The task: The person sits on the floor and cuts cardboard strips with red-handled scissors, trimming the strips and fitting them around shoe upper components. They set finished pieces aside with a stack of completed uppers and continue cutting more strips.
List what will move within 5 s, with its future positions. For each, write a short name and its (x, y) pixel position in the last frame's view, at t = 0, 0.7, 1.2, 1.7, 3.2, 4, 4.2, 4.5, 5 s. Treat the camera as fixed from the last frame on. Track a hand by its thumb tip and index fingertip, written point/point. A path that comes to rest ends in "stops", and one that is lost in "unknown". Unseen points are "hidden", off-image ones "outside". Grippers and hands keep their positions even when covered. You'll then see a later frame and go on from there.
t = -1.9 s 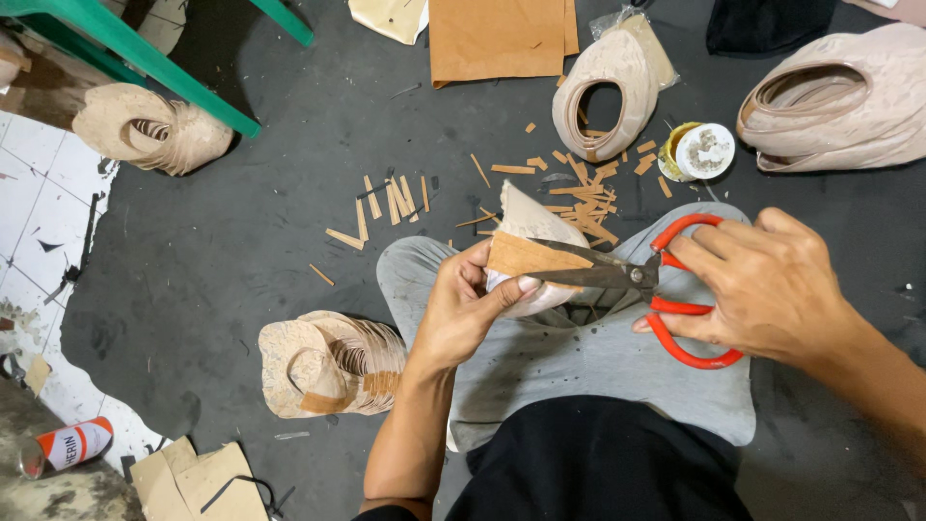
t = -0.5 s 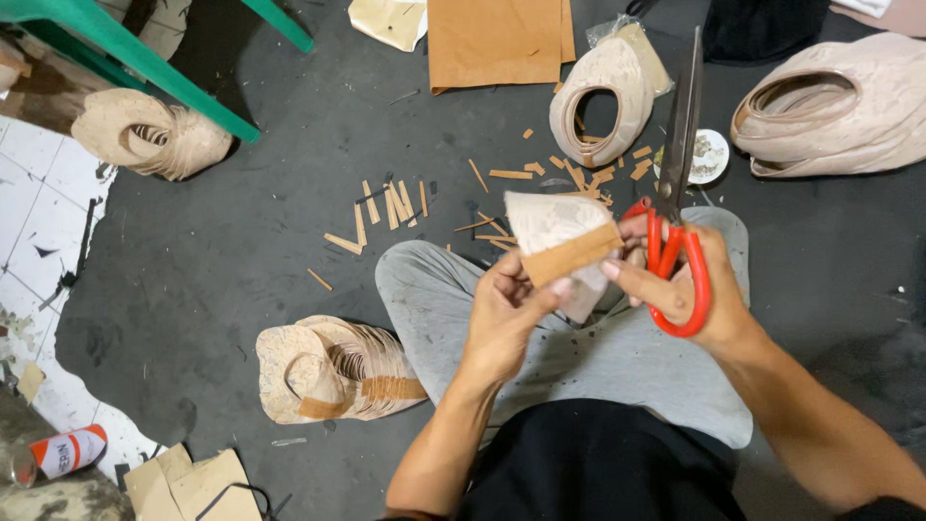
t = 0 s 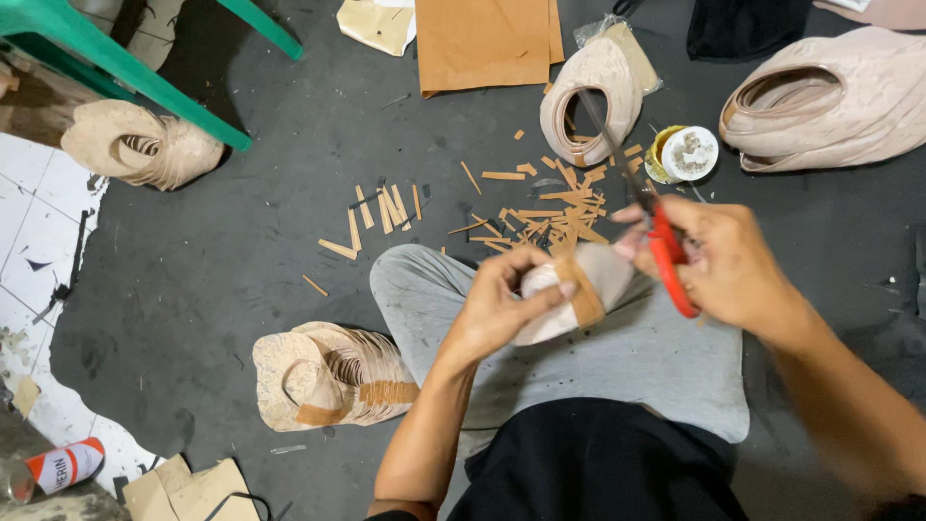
red-handled scissors: (651, 214) (649, 268) (642, 280) (630, 276) (689, 233) (685, 223) (690, 216) (694, 228) (604, 280)
beige lace shoe upper with tan strip: (572, 292) (526, 253) (533, 247) (548, 248) (587, 94) stops
beige lace shoe upper with tan strip: (301, 379) (301, 379) (301, 379) (301, 379) (301, 379) (301, 379) (289, 379) (293, 386) (344, 266)
left hand: (574, 289)/(566, 266) (517, 273)/(502, 242) (523, 277)/(508, 246) (529, 279)/(532, 262) (573, 171)/(584, 146) (338, 319)/(324, 304) (318, 344)/(305, 344) (331, 368)/(309, 376) (361, 288)/(349, 260)
right hand: (631, 262)/(624, 224) (657, 318)/(691, 244) (659, 332)/(692, 268) (638, 331)/(675, 262) (667, 236)/(651, 242) (662, 235)/(663, 237) (668, 230)/(668, 239) (673, 246)/(668, 252) (600, 311)/(607, 286)

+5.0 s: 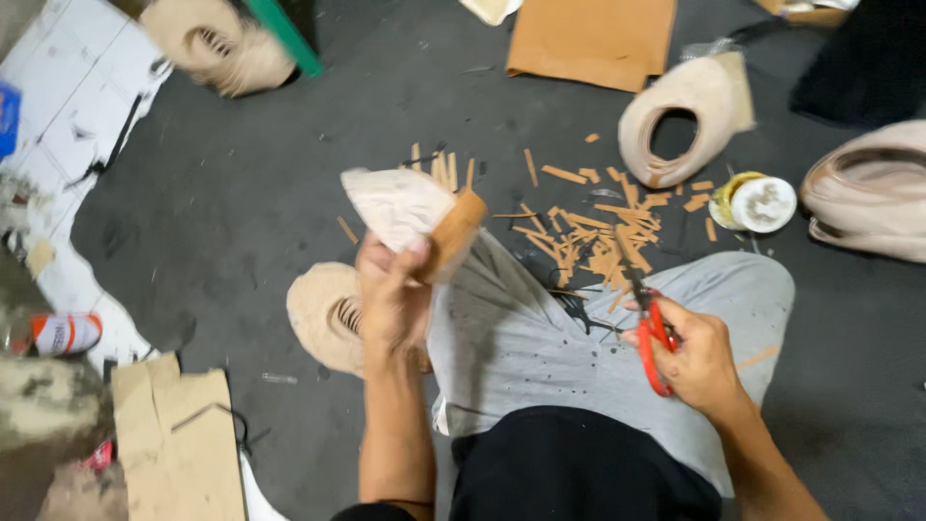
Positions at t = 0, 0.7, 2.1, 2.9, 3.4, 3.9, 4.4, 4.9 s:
red-handled scissors: (642, 307) (671, 302) (686, 322) (674, 316) (745, 265) (670, 310) (715, 308) (696, 310)
beige lace shoe upper with tan strip: (415, 220) (581, 233) (610, 252) (594, 248) (633, 263) (648, 358) (594, 258) (607, 261)
left hand: (411, 246)/(404, 215) (589, 274)/(559, 213) (582, 301)/(583, 265) (597, 307)/(608, 287) (611, 316)/(613, 272) (623, 370)/(621, 343) (563, 265)/(556, 246) (574, 283)/(568, 258)
right hand: (629, 336)/(643, 313) (646, 337)/(706, 308) (694, 376)/(742, 314) (679, 365)/(731, 311) (674, 314)/(679, 286) (666, 336)/(650, 308) (696, 357)/(754, 320) (683, 368)/(746, 303)

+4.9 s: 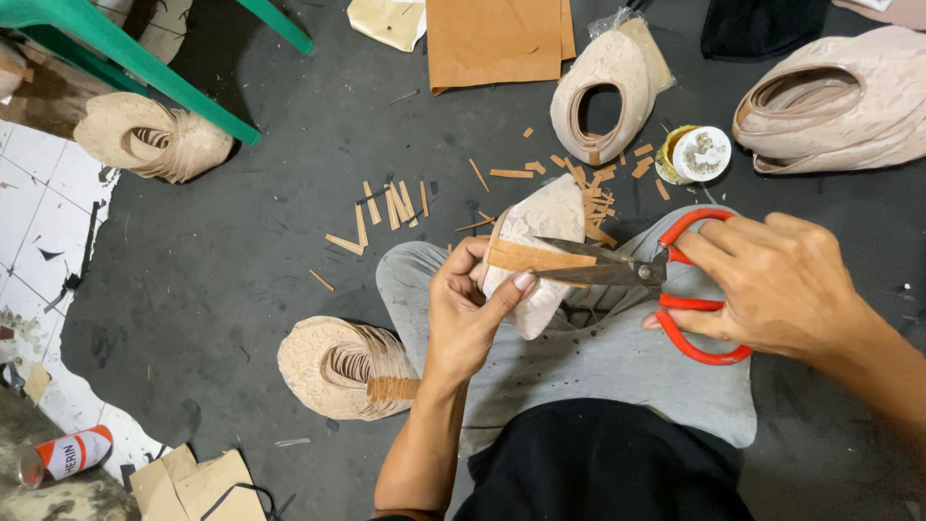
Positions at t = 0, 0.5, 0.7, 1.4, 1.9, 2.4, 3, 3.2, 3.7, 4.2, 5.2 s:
red-handled scissors: (654, 272) (657, 278) (657, 279) (663, 285) (663, 285) (654, 286) (649, 283) (648, 280) (653, 269) (701, 237) (700, 230)
beige lace shoe upper with tan strip: (535, 253) (538, 261) (541, 263) (541, 262) (543, 258) (553, 251) (559, 253) (561, 254) (536, 251) (534, 180) (596, 95)
left hand: (527, 278)/(515, 256) (530, 281)/(516, 259) (530, 280)/(517, 259) (531, 284)/(516, 263) (521, 277)/(521, 261) (535, 283)/(536, 265) (549, 289)/(551, 274) (546, 287)/(547, 269) (507, 257)/(510, 239) (546, 205)/(536, 196) (347, 307)/(322, 302)
right hand: (657, 330)/(697, 252) (663, 329)/(708, 252) (669, 330)/(711, 254) (677, 335)/(712, 260) (673, 343)/(716, 274) (672, 336)/(709, 266) (673, 333)/(702, 265) (670, 333)/(699, 271) (635, 308)/(636, 284) (675, 247)/(674, 250) (674, 246)/(679, 251)

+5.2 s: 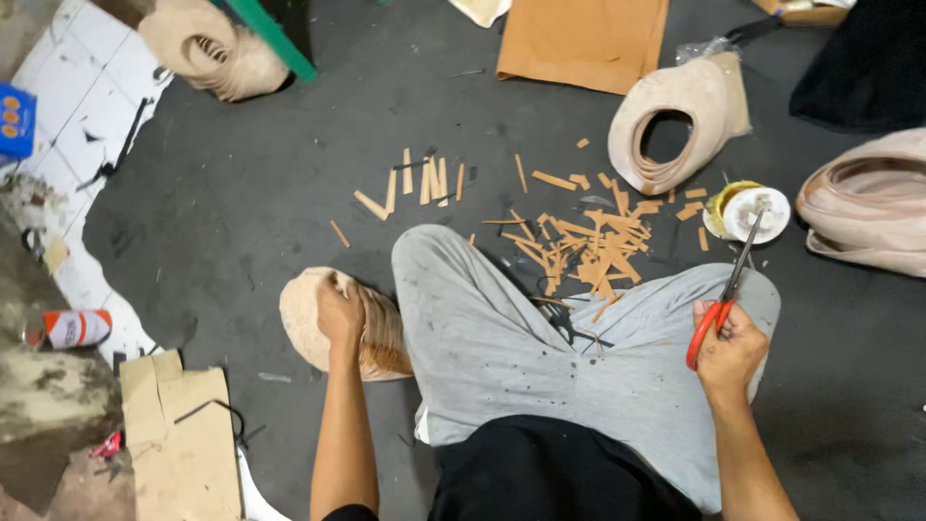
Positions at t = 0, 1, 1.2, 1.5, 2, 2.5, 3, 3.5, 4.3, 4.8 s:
red-handled scissors: (728, 292) (665, 319) (664, 317) (629, 299) (734, 285) (665, 281) (663, 323) (644, 307) (683, 328) (666, 333)
beige lace shoe upper with tan strip: (318, 316) (327, 305) (287, 304) (412, 256) (606, 257) (545, 281) (507, 267) (513, 273) (548, 277) (556, 290)
beige lace shoe upper with tan strip: hidden hidden hidden hidden (270, 256) (321, 339) stops
left hand: (358, 268)/(335, 257) (296, 300)/(309, 302) (251, 296)/(259, 283) (392, 252)/(402, 254) (254, 297)/(263, 297) (558, 305)/(573, 285) (527, 270)/(529, 242) (538, 269)/(535, 242) (541, 305)/(547, 257) (547, 301)/(553, 268)
right hand: (696, 301)/(700, 307) (642, 338)/(642, 337) (637, 335)/(636, 333) (580, 328)/(586, 297) (653, 299)/(659, 300) (618, 311)/(624, 300) (633, 362)/(691, 328) (621, 346)/(687, 329) (666, 384)/(736, 318) (654, 389)/(716, 334)

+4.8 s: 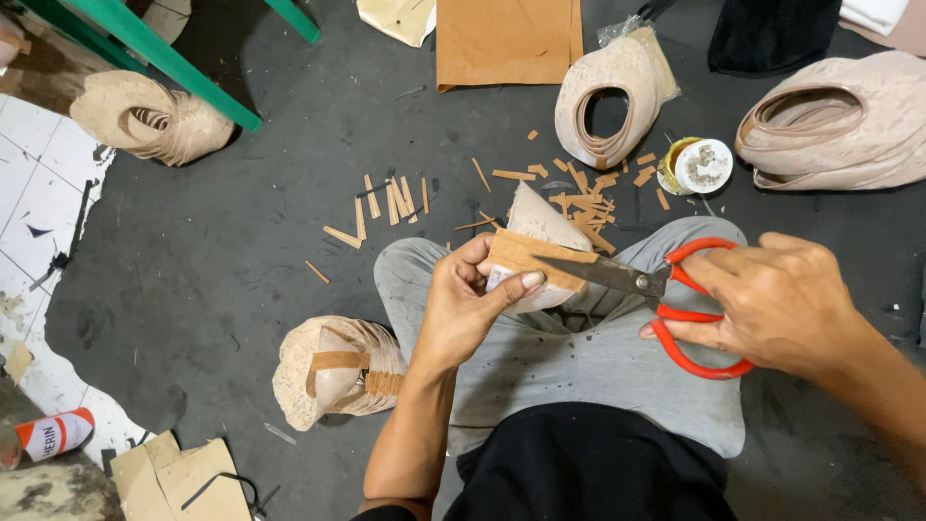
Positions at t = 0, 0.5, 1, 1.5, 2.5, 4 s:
red-handled scissors: (651, 285) (637, 279) (671, 240) (654, 228) (657, 241) (650, 272)
beige lace shoe upper with tan strip: (541, 252) (536, 247) (557, 234) (536, 250) (519, 243) (535, 256)
left hand: (535, 279)/(533, 247) (545, 285)/(557, 261) (548, 273)/(549, 244) (534, 279)/(528, 239) (532, 283)/(533, 258) (516, 263)/(504, 239)
right hand: (654, 340)/(696, 275) (643, 331)/(682, 266) (628, 294)/(642, 256) (621, 275)/(630, 239) (652, 291)/(671, 252) (652, 324)/(696, 250)

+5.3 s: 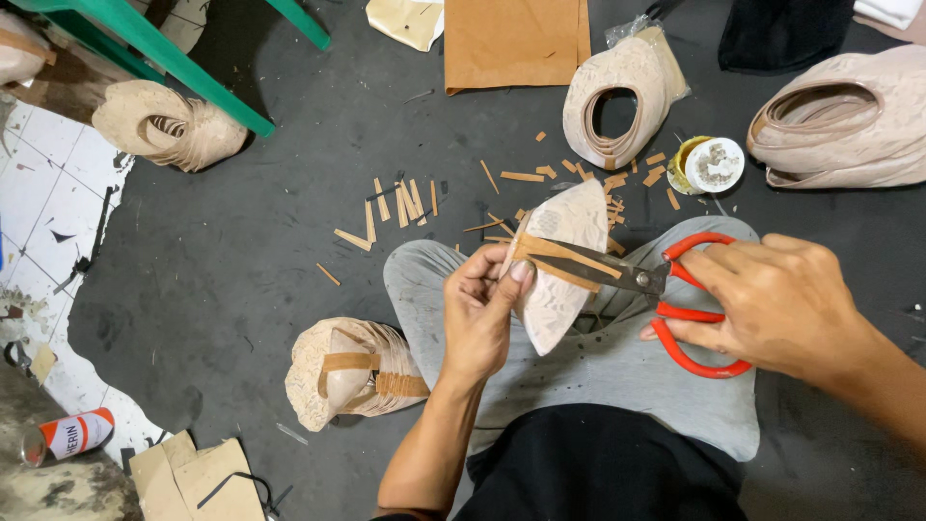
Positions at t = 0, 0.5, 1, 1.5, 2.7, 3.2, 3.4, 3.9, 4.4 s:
red-handled scissors: (651, 282) (655, 278) (644, 276) (647, 261) (643, 270) (694, 235) (692, 236) (694, 232) (678, 244)
beige lace shoe upper with tan strip: (558, 263) (557, 254) (566, 258) (563, 246) (562, 254) (491, 174) (543, 109) (611, 104) (611, 104)
left hand: (519, 268)/(523, 254) (524, 268)/(529, 253) (543, 278)/(545, 264) (528, 270)/(530, 254) (533, 273)/(536, 255) (548, 207)/(545, 192) (583, 173)/(582, 160) (565, 185)/(570, 143) (344, 358)/(329, 351)
right hand: (662, 332)/(694, 266) (672, 328)/(706, 265) (665, 326)/(696, 263) (662, 313)/(693, 245) (659, 311)/(696, 265) (669, 244)/(662, 253) (665, 239)/(658, 246) (666, 233)/(664, 240) (657, 244)/(677, 248)

